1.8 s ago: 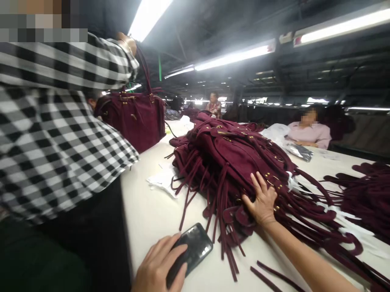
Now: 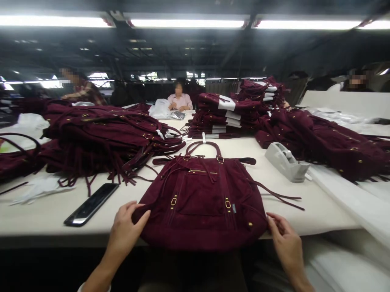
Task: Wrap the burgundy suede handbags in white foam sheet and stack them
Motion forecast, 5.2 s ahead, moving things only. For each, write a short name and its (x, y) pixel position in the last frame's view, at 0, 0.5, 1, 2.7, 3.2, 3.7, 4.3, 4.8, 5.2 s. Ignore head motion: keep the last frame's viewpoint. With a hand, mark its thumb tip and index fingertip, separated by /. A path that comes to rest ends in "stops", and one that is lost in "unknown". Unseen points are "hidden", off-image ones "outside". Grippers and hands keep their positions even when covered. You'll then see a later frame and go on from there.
burgundy suede handbag: (202, 204) (195, 208) (200, 184) (186, 188) (183, 188) (177, 190) (192, 193) (195, 192) (192, 196)
left hand: (148, 212)/(143, 209) (141, 186)/(137, 188) (144, 185)/(143, 188) unknown
right hand: (271, 219)/(269, 216) (247, 238)/(241, 211) (252, 198)/(252, 195) (223, 200)/(231, 202) (216, 220)/(215, 207) (219, 192)/(225, 190) (219, 188)/(222, 184) (209, 185)/(221, 187) (209, 194)/(215, 191)

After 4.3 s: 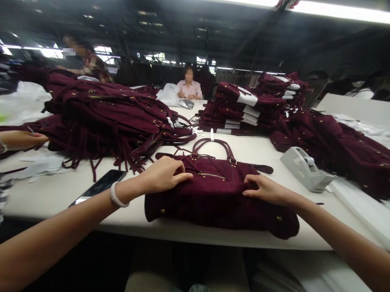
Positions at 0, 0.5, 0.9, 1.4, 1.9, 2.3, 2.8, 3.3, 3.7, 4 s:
burgundy suede handbag: (216, 195) (219, 194) (216, 198) (212, 189) (214, 187) (214, 188) (215, 182) (221, 183) (218, 182) (215, 182)
left hand: (192, 175)/(184, 175) (197, 180)/(197, 180) (194, 187)/(195, 183) (185, 199)/(195, 195) (172, 198)/(190, 192) (167, 215)/(188, 195) (163, 200)/(186, 190) (174, 194)/(183, 192) (168, 199)/(185, 189) (148, 189)/(168, 172)
right hand: (244, 193)/(247, 190) (238, 190)/(250, 194) (236, 200)/(242, 197) (243, 200)/(241, 200) (260, 205)/(244, 200) (261, 223)/(246, 200) (258, 206)/(250, 202) (256, 212)/(247, 210) (252, 207)/(251, 210) (283, 198)/(276, 210)

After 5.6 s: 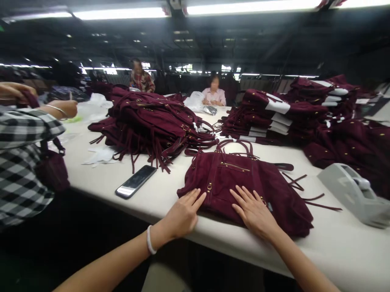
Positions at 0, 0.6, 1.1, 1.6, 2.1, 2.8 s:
burgundy suede handbag: (239, 188) (235, 190) (232, 187) (231, 186) (234, 189) (234, 189)
left hand: (193, 211)/(205, 195) (224, 182)/(224, 175) (201, 173)/(194, 163) (195, 169)/(192, 170) (189, 165)/(189, 167) (189, 174)/(187, 166)
right hand: (233, 207)/(230, 193) (251, 196)/(259, 184) (280, 188)/(290, 188) (287, 181)/(285, 186) (285, 187)/(285, 197) (295, 199)/(298, 188)

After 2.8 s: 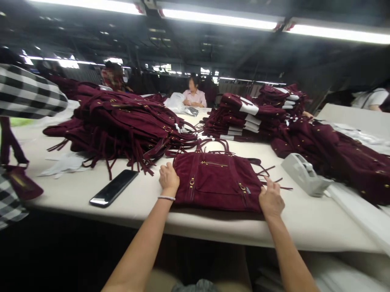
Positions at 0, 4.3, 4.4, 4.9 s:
white foam strip: hidden hidden outside (225, 189)
left hand: (174, 172)/(172, 165) (215, 196)/(217, 185) (213, 195)/(215, 187) (206, 173)/(209, 177)

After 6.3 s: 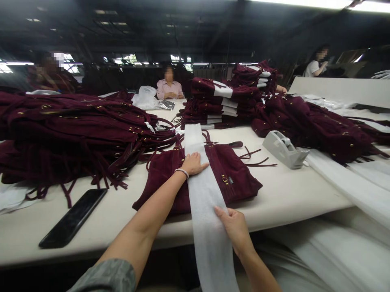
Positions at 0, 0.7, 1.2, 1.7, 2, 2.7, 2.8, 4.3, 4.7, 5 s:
burgundy suede handbag: (200, 178) (200, 178) (200, 178) (200, 178) (198, 181) (186, 178) (187, 175) hidden (169, 198) (177, 196)
white foam strip: (206, 203) (206, 211) (207, 218) (213, 218) (215, 221) (198, 176) (196, 166) hidden (150, 169) (158, 172)
left hand: (209, 164)/(201, 156) (211, 192)/(209, 188) (210, 209)/(215, 196) (215, 218)/(215, 196) (216, 220)/(214, 194) (204, 196)/(203, 186) (196, 188)/(200, 181) unknown
right hand: (216, 207)/(214, 218) (215, 209)/(221, 216) (215, 213)/(222, 221) (246, 202)/(251, 191) (240, 201)/(245, 197) (217, 187)/(212, 184) (223, 189)/(215, 185) unknown

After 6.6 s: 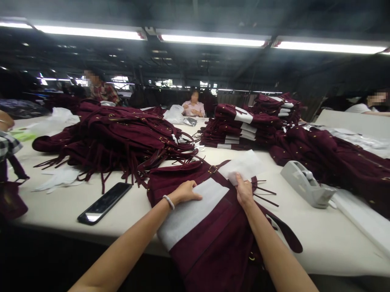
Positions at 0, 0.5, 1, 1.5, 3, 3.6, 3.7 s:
burgundy suede handbag: (207, 223) (206, 220) (202, 223) (204, 221) (214, 211) (211, 210) (210, 211)
white foam strip: (190, 213) (189, 211) (183, 215) (187, 211) (202, 211) (200, 216) (200, 217)
left hand: (202, 199)/(197, 192) (200, 191)/(197, 190) (200, 185)/(197, 188) (201, 188)/(199, 190) (201, 184)/(198, 188) (199, 189)/(197, 188) (199, 189)/(197, 188)
right hand: (237, 172)/(233, 173) (214, 180)/(210, 177) (209, 200)/(196, 194) (207, 206)/(192, 203) (288, 239)/(260, 221) (200, 215)/(194, 202) (202, 214)/(198, 199)

